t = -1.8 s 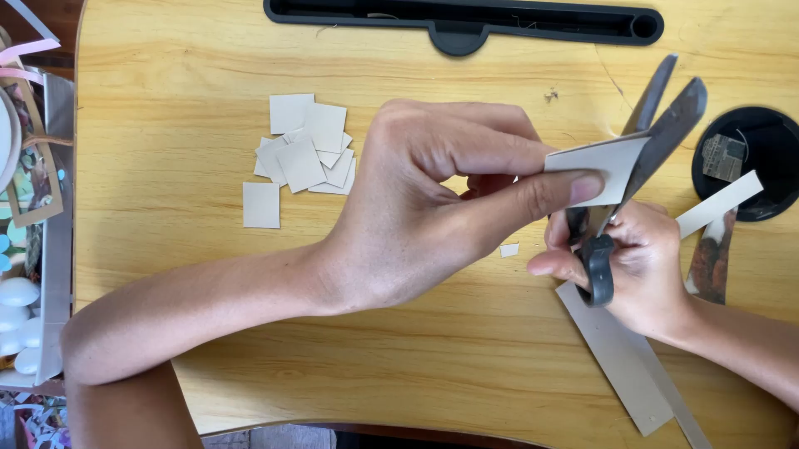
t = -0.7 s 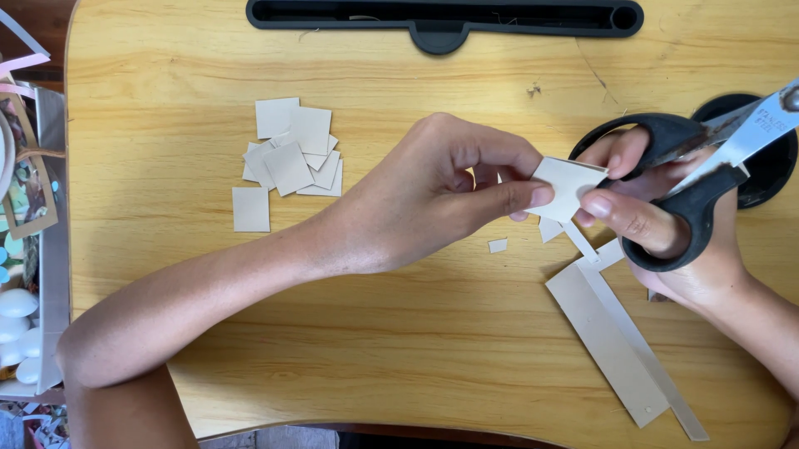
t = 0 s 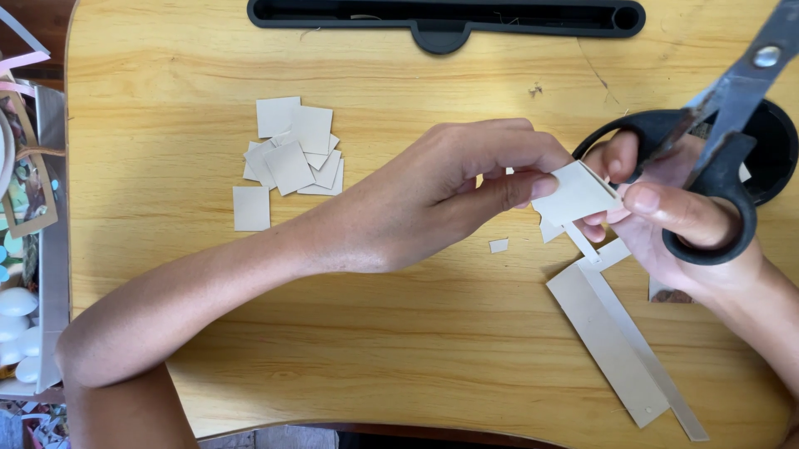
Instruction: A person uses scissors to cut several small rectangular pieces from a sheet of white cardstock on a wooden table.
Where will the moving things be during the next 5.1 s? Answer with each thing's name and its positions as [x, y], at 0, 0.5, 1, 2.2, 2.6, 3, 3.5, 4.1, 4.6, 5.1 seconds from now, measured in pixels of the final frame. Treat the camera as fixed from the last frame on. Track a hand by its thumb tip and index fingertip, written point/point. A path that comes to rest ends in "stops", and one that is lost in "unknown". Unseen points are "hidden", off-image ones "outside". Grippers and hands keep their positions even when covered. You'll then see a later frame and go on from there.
black-handled scissors: [714, 131] [710, 153] [709, 133] [710, 134] [703, 129] [704, 154] [709, 150] [686, 133] [676, 127] [735, 144]
small white cardstock rectangle: [574, 193] [561, 190] [559, 184] [550, 162] [551, 163] [556, 170] [555, 167] [285, 171] [388, 216] [588, 189]
small white cardstock rectangle: hidden [552, 156] hidden [519, 150] [524, 143] [525, 155] [525, 190] [327, 157] stops
left hand: [554, 177]/[569, 206] [544, 177]/[575, 142] [533, 186]/[570, 179] [541, 177]/[548, 156] [531, 161]/[547, 143] [536, 172]/[544, 161] [536, 170]/[549, 168] [305, 162]/[293, 170] [395, 213]/[410, 187] [589, 191]/[619, 129]
right hand: [639, 199]/[621, 186] [591, 181]/[625, 174] [597, 173]/[623, 164] [599, 160]/[617, 145] [587, 164]/[611, 149] [578, 172]/[620, 158] [590, 166]/[625, 145] [583, 163]/[604, 145] [580, 173]/[598, 152] [600, 170]/[646, 161]

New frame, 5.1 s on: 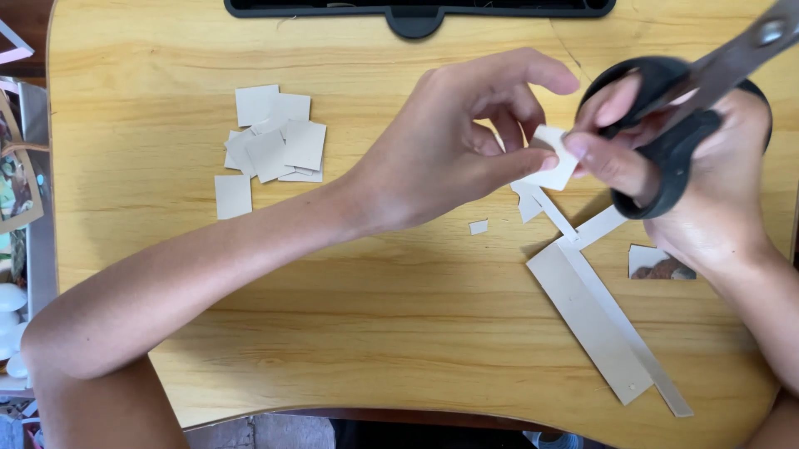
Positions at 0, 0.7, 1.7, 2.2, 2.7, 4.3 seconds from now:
black-handled scissors: [689, 106] [752, 68] [732, 66] [730, 66] [731, 67] hidden
small white cardstock rectangle: [552, 158] [599, 100] [595, 103] [595, 103] [591, 105] [721, 57]
thin notched cardstock scrap: [537, 197] [508, 212] [504, 199] [501, 217] [498, 212] hidden
left hand: [551, 160]/[573, 95] [497, 196]/[461, 197] [485, 219]/[467, 201] [465, 197]/[453, 216] [459, 197]/[468, 209] [72, 185]/[79, 165]
right hand: [564, 140]/[607, 129] [634, 75]/[672, 63] [635, 77]/[664, 63] [635, 80]/[661, 64] [630, 78]/[657, 61] outside/[777, 48]

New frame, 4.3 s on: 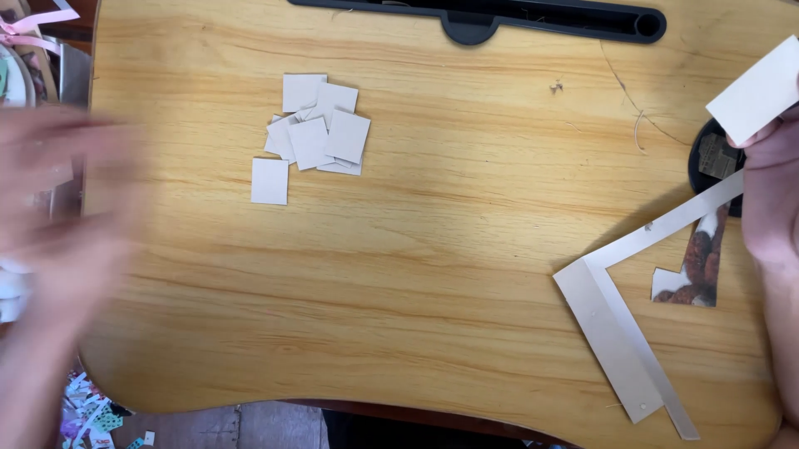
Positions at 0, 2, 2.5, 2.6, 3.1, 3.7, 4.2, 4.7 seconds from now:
black-handled scissors: hidden [769, 110] outside outside outside outside outside outside
small white cardstock rectangle: [757, 92] [687, 99] [745, 66] [741, 65] [741, 72] [749, 71] [781, 63] [689, 120]
large L-shaped white cardstock: [604, 316] [604, 316] [604, 316] [623, 325] [556, 324] [528, 310] stops
cardstock offcut with brown printed side: [699, 266] [699, 266] [699, 266] [699, 266] [699, 266] [707, 286] [740, 169] [661, 123]
left hand: [112, 155]/[124, 135] [79, 308]/[25, 305] [569, 306]/[601, 296] [598, 302]/[614, 292] [631, 308]/[657, 281] [642, 332]/[752, 263] [762, 227]/[759, 234] [640, 98]/[657, 134]
right hand: outside [737, 77]/[755, 63] outside outside outside outside outside [737, 128]/[794, 110]

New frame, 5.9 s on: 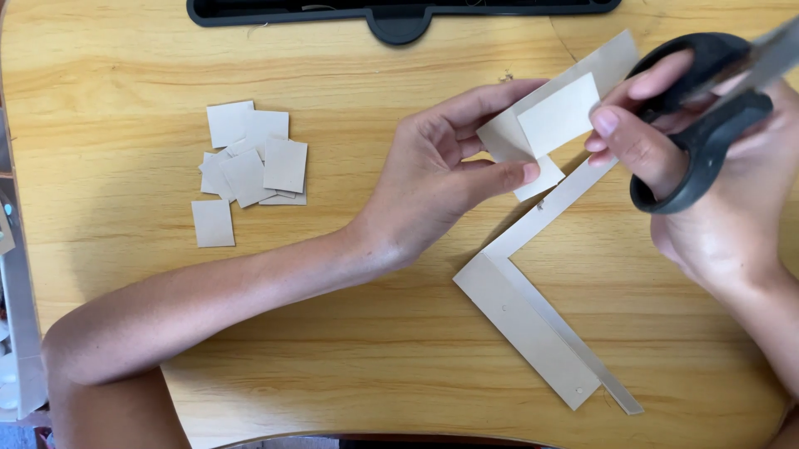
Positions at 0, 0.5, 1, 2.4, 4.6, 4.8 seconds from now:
black-handled scissors: [714, 100] [748, 119] [716, 88] [763, 94] [765, 69] outside
small white cardstock rectangle: [559, 115] [582, 111] [558, 131] [548, 156] [321, 188] [321, 188]
cardstock offcut with brown printed side: [518, 135] [559, 155] [542, 178] [598, 122] hidden hidden
left hand: [539, 174]/[544, 93] [543, 172]/[552, 118] [547, 164]/[571, 113] [537, 142]/[561, 129] outside [272, 288]/[279, 263]
right hand: [598, 111]/[640, 94] [623, 101]/[676, 92] [595, 115]/[646, 94] [694, 50]/[731, 30] [731, 67]/[712, 14] [741, 133]/[712, 92]

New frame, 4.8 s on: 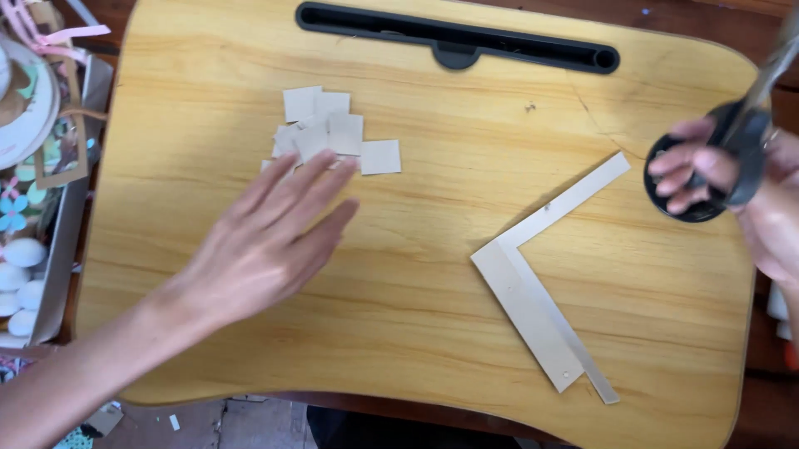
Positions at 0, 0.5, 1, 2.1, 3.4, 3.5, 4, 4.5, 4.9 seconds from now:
black-handled scissors: [744, 131] [587, 186] [625, 145] [620, 113] [610, 151] [637, 155] [607, 160] [613, 173] [596, 153]
small white cardstock rectangle: [380, 157] [392, 155] [384, 146] [507, 152] [533, 111] [542, 145] [525, 109] [489, 134] [489, 149]
large L-shaped white cardstock: [523, 294] [523, 294] [521, 235] [543, 69] [523, 167] [538, 183] [514, 166] [493, 173] [470, 190]
left hand: [327, 228]/[342, 202] [384, 169]/[392, 144] [392, 154]/[399, 143] [525, 138]/[520, 131] [517, 121]/[518, 87] [527, 141]/[512, 60] [502, 100]/[509, 84] [472, 124]/[477, 93] [482, 134]/[492, 125]
right hand: [700, 156]/[680, 130] [570, 250]/[563, 178] [604, 220]/[605, 182] [540, 145]/[571, 133] [528, 185]/[558, 172] [543, 169]/[576, 166] [532, 177]/[557, 166] [536, 175]/[570, 151] [538, 203]/[545, 168]

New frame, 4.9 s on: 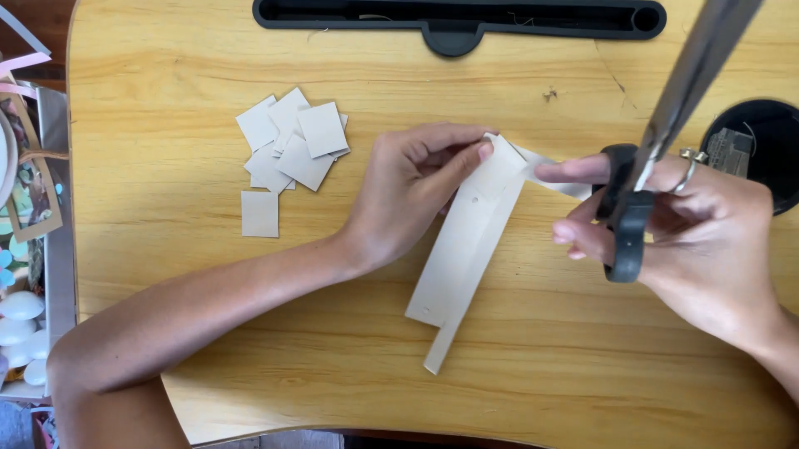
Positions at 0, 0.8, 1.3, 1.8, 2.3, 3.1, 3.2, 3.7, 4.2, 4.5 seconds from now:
black-handled scissors: [637, 175] [596, 148] [596, 144] [590, 148] [590, 148] [600, 147] [597, 147] [591, 151] [621, 148] [759, 175]
small white cardstock rectangle: [497, 167] [525, 208] [524, 211] [523, 210] [521, 216] [524, 216] [523, 216] [521, 217] [512, 227] [477, 126]
large L-shaped white cardstock: [477, 215] [508, 248] [503, 253] [502, 253] [498, 257] [499, 256] [499, 256] [498, 258] [500, 269] [485, 181]
left hand: [486, 152]/[498, 136] [512, 211]/[525, 168] [514, 210]/[524, 182] [512, 208]/[524, 180] [511, 209]/[526, 183] [520, 225]/[529, 184] [518, 224]/[528, 186] [517, 221]/[531, 187] [513, 203]/[513, 205] [461, 102]/[463, 107]
right hand: [562, 237]/[569, 192] [549, 205]/[580, 184] [546, 208]/[576, 183] [543, 208]/[571, 185] [554, 211]/[574, 190] [553, 210]/[574, 185] [552, 211]/[573, 187] [550, 215]/[575, 193] [563, 201]/[584, 176] [744, 110]/[758, 102]

